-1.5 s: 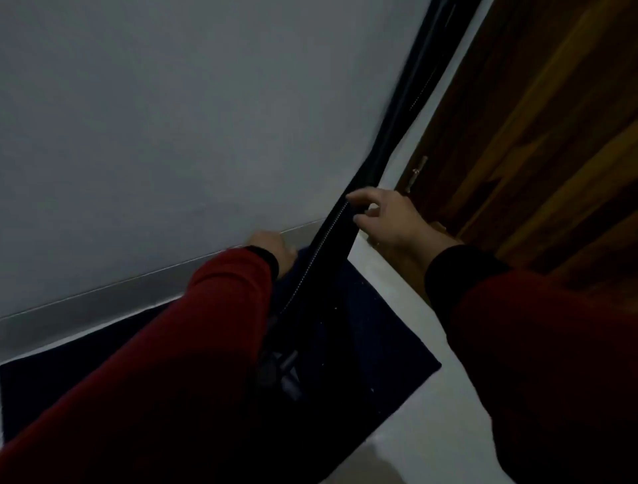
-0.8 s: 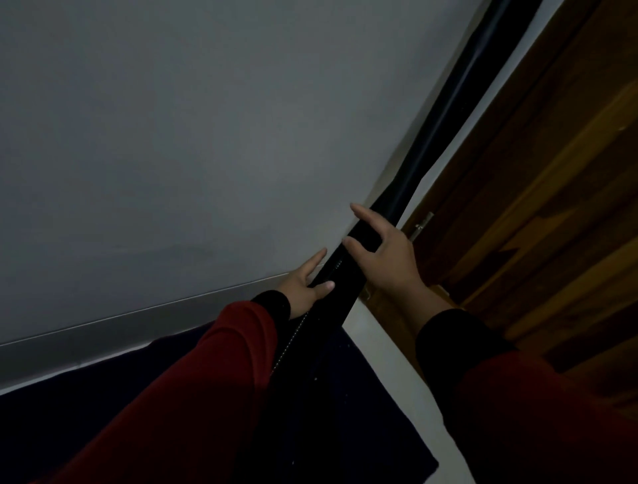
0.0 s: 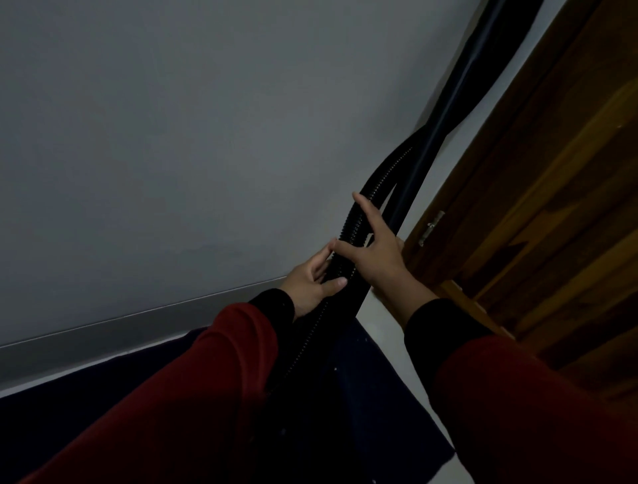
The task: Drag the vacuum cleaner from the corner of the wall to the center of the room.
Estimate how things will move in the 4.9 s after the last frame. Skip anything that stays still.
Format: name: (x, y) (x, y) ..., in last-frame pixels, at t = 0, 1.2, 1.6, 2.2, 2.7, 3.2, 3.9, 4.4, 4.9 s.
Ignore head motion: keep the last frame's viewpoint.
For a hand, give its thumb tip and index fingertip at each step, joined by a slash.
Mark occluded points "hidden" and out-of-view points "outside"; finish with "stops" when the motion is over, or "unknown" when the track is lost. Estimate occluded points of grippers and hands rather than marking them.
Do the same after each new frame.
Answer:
black vacuum wand with hose: (394, 215) (258, 160) hidden hidden hidden hidden hidden hidden hidden
left hand: (349, 282)/(332, 240) outside/(193, 390) unknown
right hand: (331, 242)/(353, 190) (219, 261)/(192, 193) unknown

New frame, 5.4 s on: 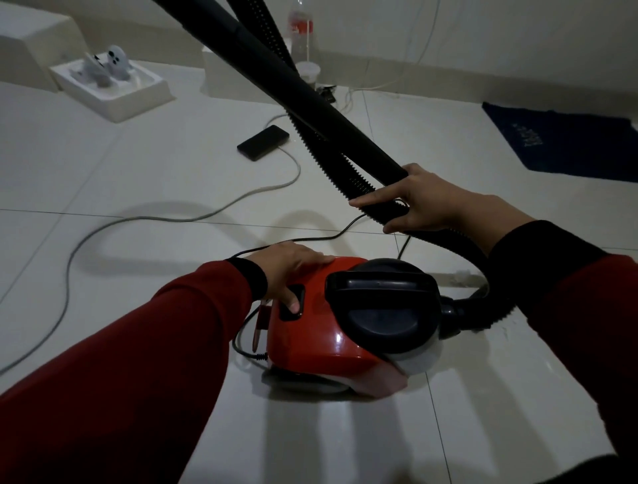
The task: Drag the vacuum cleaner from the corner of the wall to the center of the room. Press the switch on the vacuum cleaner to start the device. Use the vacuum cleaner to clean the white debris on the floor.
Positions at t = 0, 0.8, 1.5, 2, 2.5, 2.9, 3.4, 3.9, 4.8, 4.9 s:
black vacuum wand with hose: (369, 158) (381, 154) (484, 26) (452, 88) (498, 149) (606, 152) outside outside outside outside
left hand: (294, 309)/(331, 254) (350, 139)/(387, 107) outside unknown
right hand: (378, 230)/(348, 193) (408, 198)/(395, 179) (412, 45)/(456, 143) (374, 111)/(425, 185) (440, 164)/(465, 210) (534, 166)/(551, 207) outside outside outside outside

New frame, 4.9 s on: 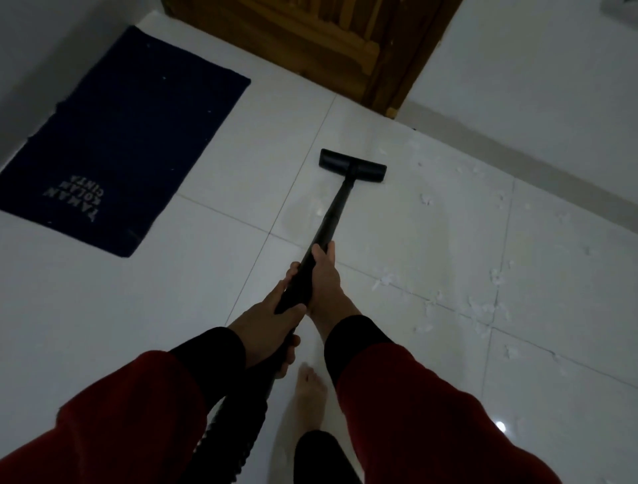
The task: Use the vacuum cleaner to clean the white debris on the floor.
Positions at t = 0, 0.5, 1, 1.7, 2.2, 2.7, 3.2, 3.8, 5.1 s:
black vacuum wand with hose: (324, 237) (363, 156) (399, 145) (424, 183) (416, 252) (417, 321) (412, 366) outside outside
left hand: (303, 302)/(298, 270) (352, 199)/(339, 181) (386, 180)/(370, 165) (411, 215)/(396, 203) (399, 305)/(382, 274) (401, 404)/(383, 357) (404, 469)/(378, 408) outside outside
right hand: (310, 249)/(324, 239) (352, 171)/(360, 168) (384, 159)/(395, 155) (408, 194)/(415, 190) (398, 256)/(406, 248) (398, 315)/(404, 301) (389, 351)/(399, 332) outside/(399, 449) outside

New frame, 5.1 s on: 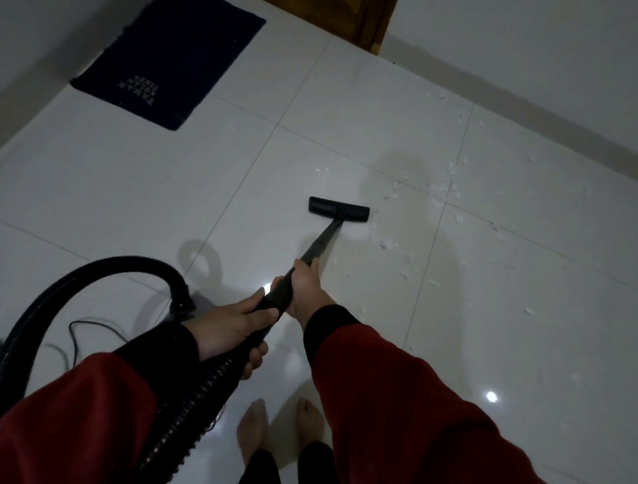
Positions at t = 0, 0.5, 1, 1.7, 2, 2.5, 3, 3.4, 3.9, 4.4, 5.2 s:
black vacuum wand with hose: (308, 259) (264, 318) (183, 408) outside (244, 432) (353, 318) (394, 252) (401, 189) (402, 134) (425, 84) (459, 51)
left hand: (279, 307)/(273, 279) (208, 395)/(208, 344) outside/(106, 456) outside outside/(178, 473) (320, 373)/(315, 340) (385, 282)/(372, 268) (393, 212)/(381, 195) (390, 152)/(388, 136) (417, 95)/(413, 85) (453, 52)/(448, 47)
right hand: (295, 264)/(313, 258) (252, 318)/(276, 306) (182, 393)/(213, 372) (164, 472)/(208, 453) (237, 413)/(269, 401) (337, 315)/(352, 308) (379, 253)/(386, 250) (386, 196)/(395, 195) (391, 143)/(399, 145) (412, 96)/(418, 98) (446, 62)/(452, 69)

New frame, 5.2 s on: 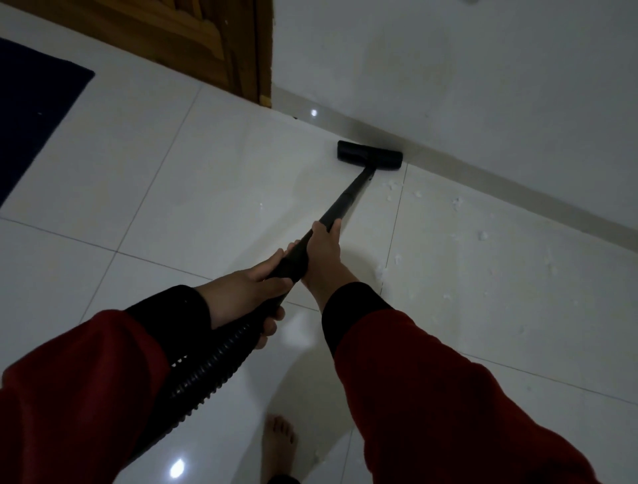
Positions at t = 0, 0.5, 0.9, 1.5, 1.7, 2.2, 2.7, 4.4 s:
black vacuum wand with hose: (326, 223) (345, 212) (350, 239) (307, 386) (282, 462) outside outside outside
left hand: (292, 275)/(293, 240) (315, 245)/(318, 220) (313, 288)/(317, 258) outside/(259, 430) outside outside outside unknown
right hand: (314, 226)/(333, 219) (335, 214)/(355, 211) (334, 243)/(355, 238) (292, 371)/(321, 350) (270, 437)/(303, 409) outside outside outside

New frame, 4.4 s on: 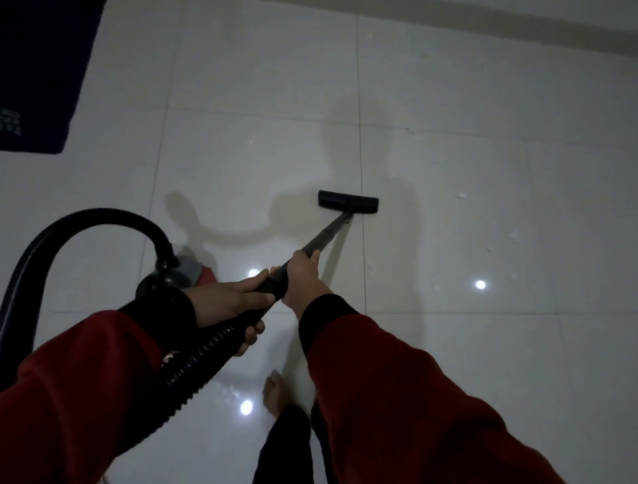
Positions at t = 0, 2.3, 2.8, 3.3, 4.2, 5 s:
black vacuum wand with hose: (308, 250) (378, 318) (392, 257) (389, 176) (394, 63) outside
left hand: (277, 293)/(278, 262) (352, 376)/(350, 333) (380, 306)/(372, 272) (376, 204)/(368, 183) (391, 74)/(381, 68) (368, 2)/outside
right hand: (297, 255)/(316, 247) (361, 316)/(375, 307) (376, 259)/(386, 251) (375, 185)/(386, 182) (381, 76)/(388, 78) (365, 11)/(375, 13)

